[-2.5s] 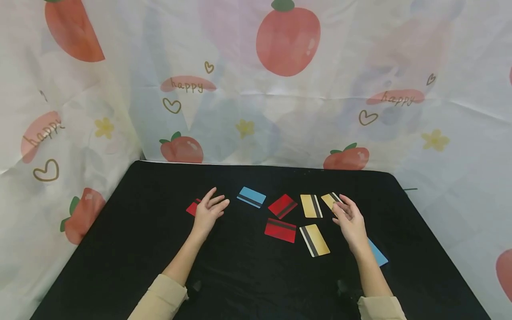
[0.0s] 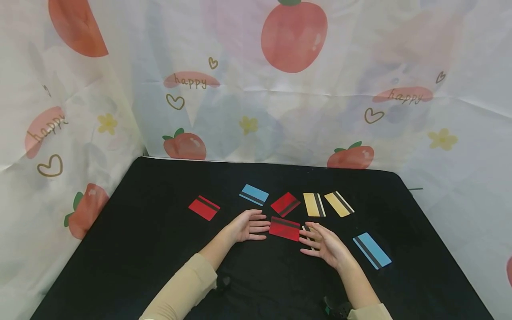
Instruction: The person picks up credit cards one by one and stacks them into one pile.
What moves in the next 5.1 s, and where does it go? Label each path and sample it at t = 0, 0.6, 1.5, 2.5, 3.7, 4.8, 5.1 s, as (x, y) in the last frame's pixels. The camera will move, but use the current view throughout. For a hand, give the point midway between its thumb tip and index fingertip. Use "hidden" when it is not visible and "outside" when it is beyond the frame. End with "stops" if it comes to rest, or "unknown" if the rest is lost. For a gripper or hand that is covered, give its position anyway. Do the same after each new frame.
red card with dark stripe: (284, 229) (284, 230) (280, 228) (268, 228) (260, 237) stops
left hand: (273, 213) (276, 217) (275, 219) (262, 222) (254, 230) stops
right hand: (317, 222) (317, 223) (310, 222) (293, 225) (284, 233) stops

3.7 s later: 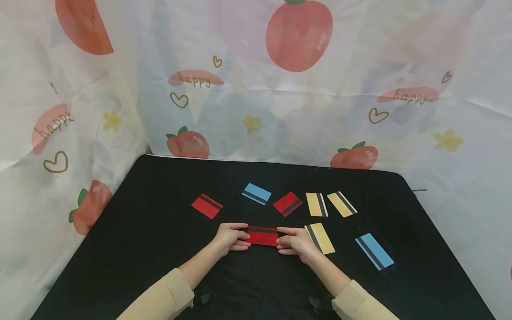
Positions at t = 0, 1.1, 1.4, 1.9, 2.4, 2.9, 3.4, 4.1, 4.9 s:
left hand: (257, 229) (257, 229) (257, 230) (257, 229) (258, 230) (257, 229) (240, 214) (202, 195) (198, 187)
right hand: (287, 233) (285, 234) (284, 235) (284, 235) (284, 235) (284, 235) (282, 221) (260, 211) (245, 209)

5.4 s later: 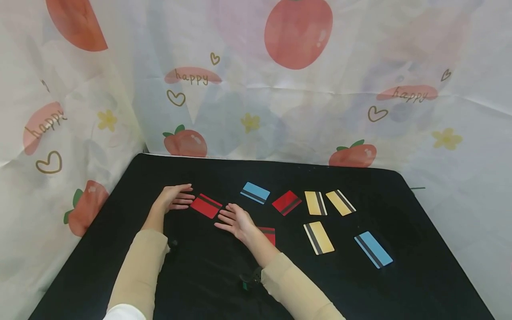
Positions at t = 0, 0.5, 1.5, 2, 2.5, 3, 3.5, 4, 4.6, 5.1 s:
red card with dark stripe: (206, 206) (207, 207) (209, 205) (212, 204) (218, 203) (227, 205) (239, 212) (251, 221) (259, 232) (260, 236)
left hand: (201, 186) (202, 190) (208, 197) (209, 197) (214, 197) (223, 200) (234, 207) (246, 215) (253, 226) (256, 230)
right hand: (237, 205) (236, 203) (237, 202) (238, 202) (242, 202) (252, 204) (264, 210) (276, 220) (283, 231) (284, 235)

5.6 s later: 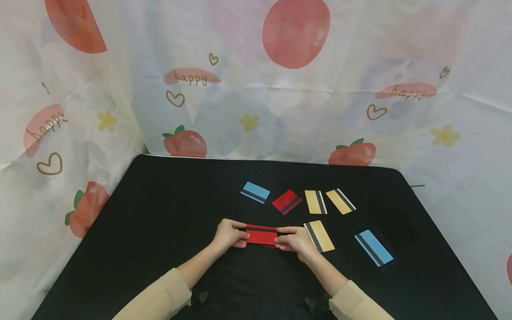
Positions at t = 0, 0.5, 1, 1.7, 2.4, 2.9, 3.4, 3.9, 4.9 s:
left hand: (258, 228) (258, 228) (258, 228) (258, 227) (258, 227) (252, 218) (248, 203) (243, 189) (247, 178)
right hand: (285, 233) (285, 232) (284, 232) (283, 234) (283, 233) (291, 223) (292, 207) (288, 199) (286, 191)

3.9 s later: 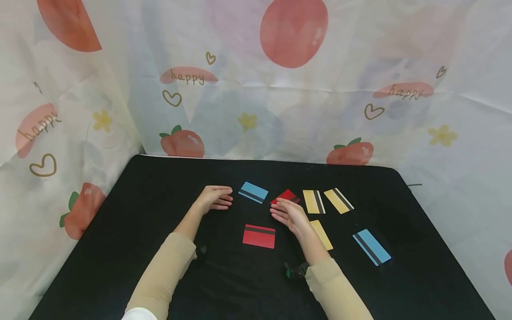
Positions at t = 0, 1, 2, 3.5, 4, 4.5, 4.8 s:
blue card with dark stripe: (253, 193) (253, 193) (254, 192) (256, 191) (259, 193) (261, 199) (262, 206)
left hand: (241, 189) (245, 178) (249, 181) (253, 185) (255, 188) (257, 194) (258, 200)
right hand: (287, 199) (284, 190) (284, 188) (282, 188) (282, 193) (283, 200) (285, 205)

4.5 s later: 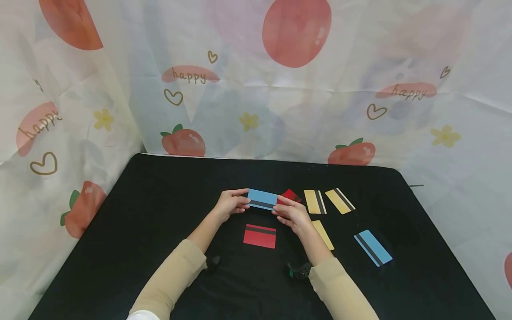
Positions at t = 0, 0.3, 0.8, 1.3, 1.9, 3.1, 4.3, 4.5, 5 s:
blue card with dark stripe: (262, 199) (263, 206) (263, 216) (262, 225) (260, 234) stops
left hand: (258, 194) (259, 200) (259, 210) (258, 219) (257, 227) (257, 229) (257, 230) (257, 230) (262, 227)
right hand: (285, 200) (286, 205) (286, 216) (285, 225) (284, 233) (283, 234) (283, 234) (283, 234) (300, 230)

